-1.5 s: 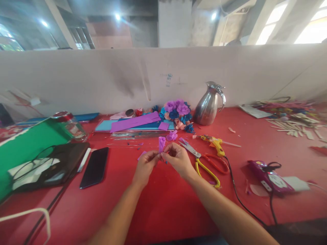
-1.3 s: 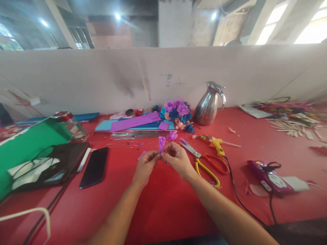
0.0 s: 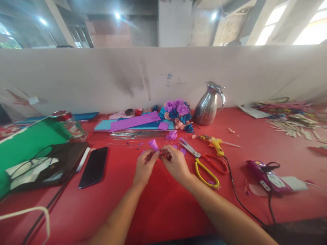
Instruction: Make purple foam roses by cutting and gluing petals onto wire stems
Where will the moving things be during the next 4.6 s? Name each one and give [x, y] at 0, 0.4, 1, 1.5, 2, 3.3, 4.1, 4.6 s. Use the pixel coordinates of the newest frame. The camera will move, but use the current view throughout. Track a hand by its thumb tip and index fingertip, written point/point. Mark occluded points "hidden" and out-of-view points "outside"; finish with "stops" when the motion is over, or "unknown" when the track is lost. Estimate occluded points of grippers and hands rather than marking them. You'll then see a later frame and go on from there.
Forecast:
purple foam rose on wire stem: [154, 145] [155, 145] [157, 144] [157, 144] [157, 145] [159, 149] stops
left hand: [160, 153]/[158, 159] [159, 152]/[158, 159] [159, 154]/[159, 156] [157, 152]/[157, 150] [161, 154]/[163, 152] [157, 155]/[158, 149] stops

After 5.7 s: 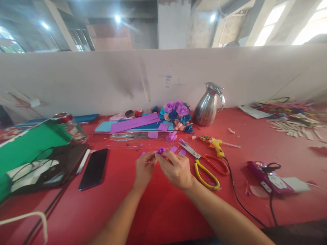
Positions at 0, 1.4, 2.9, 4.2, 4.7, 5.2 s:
left hand: [157, 158]/[161, 153] [159, 157]/[161, 155] [160, 157]/[161, 154] [159, 157]/[162, 157] [162, 159]/[164, 161] [163, 160]/[165, 161]
right hand: [163, 159]/[156, 156] [163, 157]/[160, 156] [165, 155]/[162, 151] [165, 152]/[165, 153] [165, 150]/[163, 154] [165, 148]/[166, 154]

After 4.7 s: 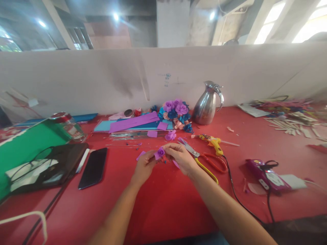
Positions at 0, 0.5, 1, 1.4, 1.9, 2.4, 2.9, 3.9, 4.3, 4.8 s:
left hand: [161, 158]/[163, 160] [162, 159]/[164, 160] [162, 159]/[164, 160] [159, 157]/[160, 157] [159, 156]/[161, 156] [159, 156]/[160, 157] [158, 155]/[160, 154] [159, 155]/[161, 151] [157, 154]/[158, 151] [156, 154]/[158, 150]
right hand: [163, 149]/[162, 153] [164, 147]/[165, 152] [164, 146]/[166, 153] [165, 148]/[165, 148] [166, 151]/[166, 153] [164, 156]/[164, 152] [163, 153]/[164, 152] [160, 153]/[162, 157] [157, 155]/[160, 161] [155, 158]/[158, 162]

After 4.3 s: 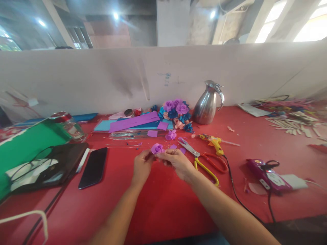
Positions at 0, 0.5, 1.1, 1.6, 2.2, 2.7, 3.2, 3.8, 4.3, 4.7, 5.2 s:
right hand: [157, 154]/[160, 160] [155, 158]/[158, 161] [161, 153]/[161, 157] [161, 156]/[162, 158] [161, 154]/[164, 158] [163, 151]/[164, 151] stops

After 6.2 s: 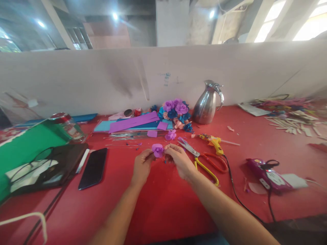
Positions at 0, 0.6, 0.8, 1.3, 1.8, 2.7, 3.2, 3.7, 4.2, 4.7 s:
right hand: [165, 151]/[166, 153] [164, 149]/[164, 151] [165, 151]/[164, 152] [161, 153]/[160, 159] [166, 153]/[162, 159] [160, 157]/[159, 164] [155, 161]/[161, 161] [156, 160]/[155, 158] [160, 161]/[153, 158] [157, 165]/[151, 166]

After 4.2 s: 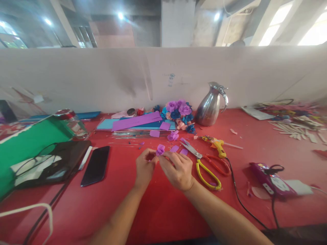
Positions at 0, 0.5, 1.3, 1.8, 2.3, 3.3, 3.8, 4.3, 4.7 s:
purple foam rose on wire stem: [160, 150] [161, 150] [159, 151] [159, 150] [158, 150] [153, 149] [154, 144] [150, 145] [144, 149]
purple foam petal piece: [174, 149] [174, 149] [174, 149] [174, 149] [174, 149] [168, 153] [171, 146] [165, 157] [164, 156]
left hand: [159, 157]/[158, 157] [159, 158]/[157, 157] [160, 158]/[160, 158] [162, 156]/[161, 158] [161, 154]/[162, 155] [156, 151]/[154, 147] [164, 149]/[162, 143] [160, 151]/[158, 150] [162, 153]/[160, 152]
right hand: [163, 161]/[156, 157] [161, 165]/[154, 165] [164, 153]/[165, 159] [167, 149]/[166, 159] [160, 157]/[163, 160] [169, 153]/[166, 154] [174, 144]/[173, 146] [168, 151]/[168, 154] [162, 155]/[162, 155]

